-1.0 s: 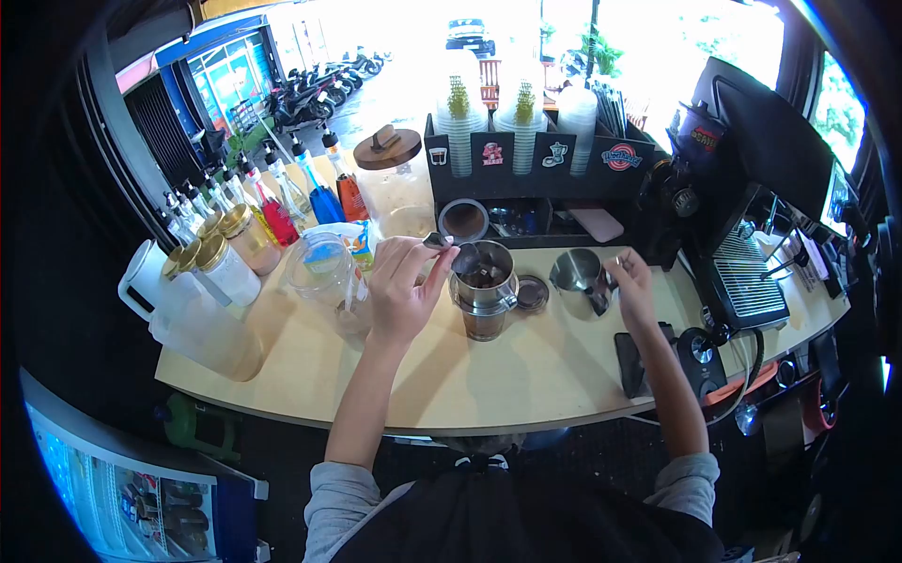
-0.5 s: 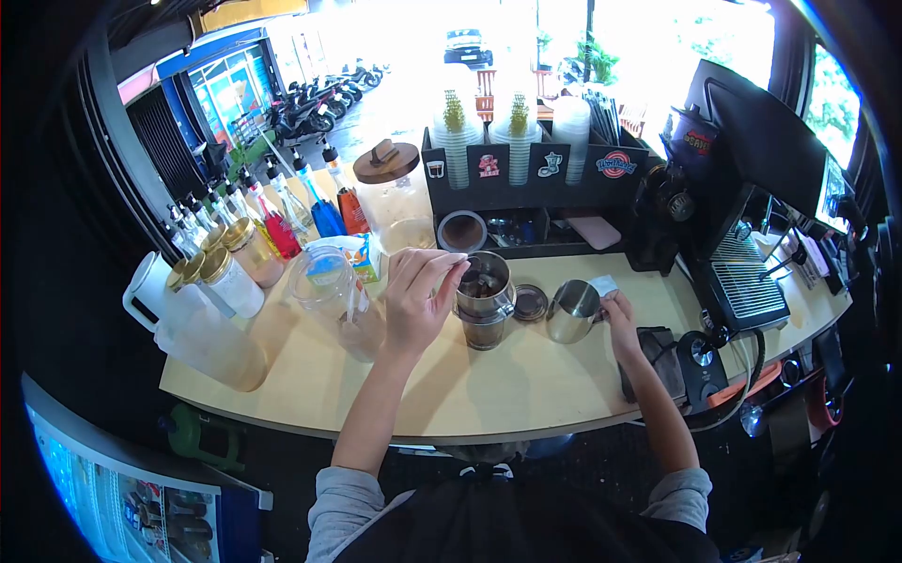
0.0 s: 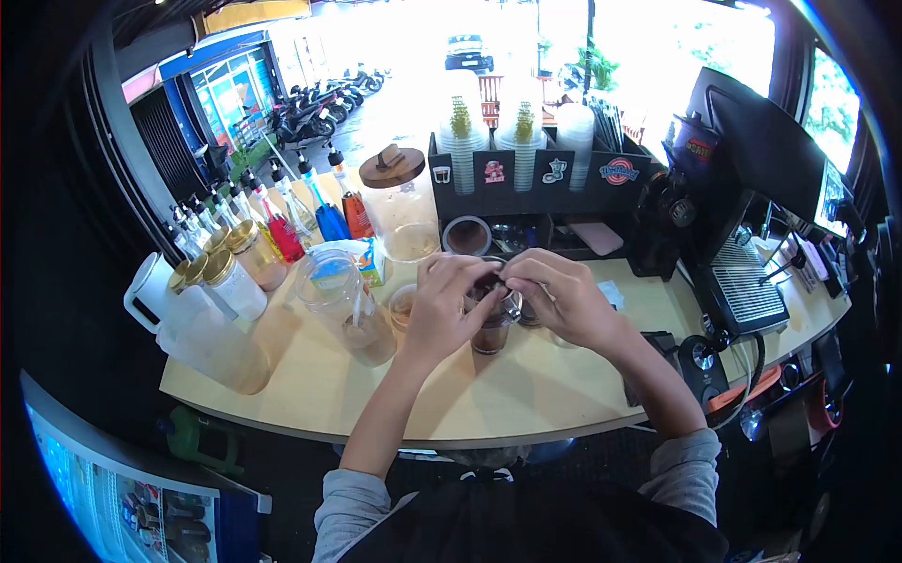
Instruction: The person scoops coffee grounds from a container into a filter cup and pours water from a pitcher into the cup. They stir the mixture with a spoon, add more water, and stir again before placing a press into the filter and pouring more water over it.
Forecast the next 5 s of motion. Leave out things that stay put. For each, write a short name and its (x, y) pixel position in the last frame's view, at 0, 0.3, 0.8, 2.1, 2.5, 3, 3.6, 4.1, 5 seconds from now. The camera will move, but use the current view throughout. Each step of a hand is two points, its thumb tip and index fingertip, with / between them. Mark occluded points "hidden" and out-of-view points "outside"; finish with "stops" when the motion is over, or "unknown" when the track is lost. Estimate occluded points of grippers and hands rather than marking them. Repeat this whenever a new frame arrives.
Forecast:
metal spoon: (500, 281) (499, 290) (505, 287) (526, 260) (510, 243) (495, 245) (505, 246) (495, 273) (589, 237)
metal coffee filter cup: (489, 294) (486, 289) (488, 287) (484, 284) (490, 287) (491, 287) (490, 284) (498, 291) (480, 274)
left hand: (496, 292)/(486, 262) (506, 313)/(477, 266) (505, 312)/(480, 259) (487, 314)/(488, 245) (491, 314)/(493, 245) (489, 315)/(485, 244) (494, 314)/(486, 240) (494, 317)/(489, 258) (492, 301)/(472, 240)
right hand: (512, 287)/(506, 269) (509, 297)/(507, 283) (521, 292)/(516, 280) (558, 227)/(541, 237) (517, 203)/(510, 222) (486, 206)/(491, 231) (503, 200)/(501, 227) (475, 237)/(480, 250) (633, 210)/(615, 210)

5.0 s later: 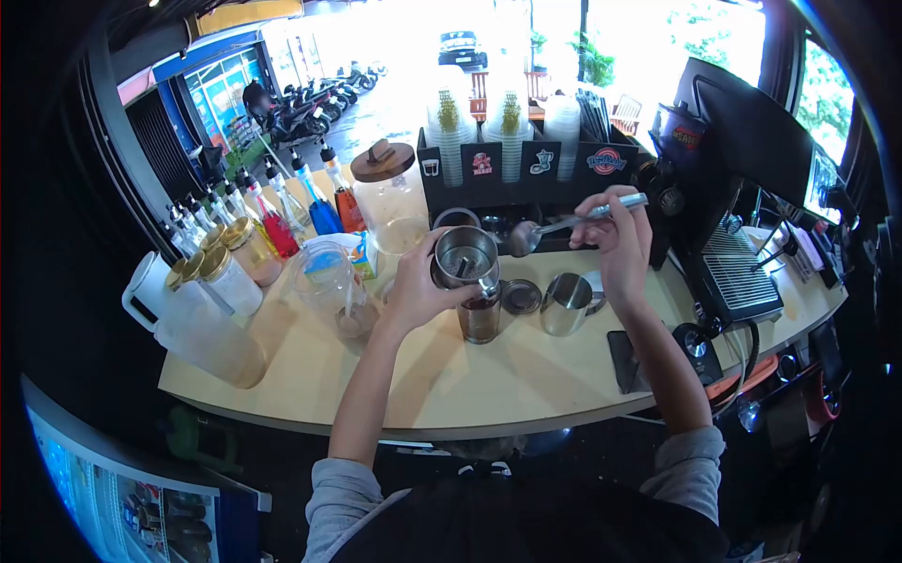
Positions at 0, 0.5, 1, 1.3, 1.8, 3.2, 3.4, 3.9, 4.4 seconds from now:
stainless steel pitcher: (565, 303) (565, 303) (565, 303) (565, 303) (564, 297) (473, 213) (475, 215) (484, 219) (496, 220)
metal spoon: (571, 221) (549, 320) (526, 333) stops
metal coffee filter cup: (467, 260) (465, 261) (465, 265) (467, 269) (472, 271) (476, 279) (477, 279) (479, 281) (474, 274)
left hand: (479, 287)/(458, 228) (481, 282)/(453, 235) (483, 287)/(455, 237) (480, 293)/(453, 237) (487, 294)/(455, 237) (486, 303)/(460, 238) (489, 305)/(463, 239) (490, 309)/(466, 243) (485, 302)/(461, 236)
right hand: (614, 194)/(597, 195) (543, 322)/(540, 314) (544, 356)/(529, 346) (602, 299)/(600, 284) (592, 285)/(593, 292) (491, 208)/(512, 194) (490, 211)/(509, 198) (499, 216)/(513, 197) (509, 213)/(524, 194)

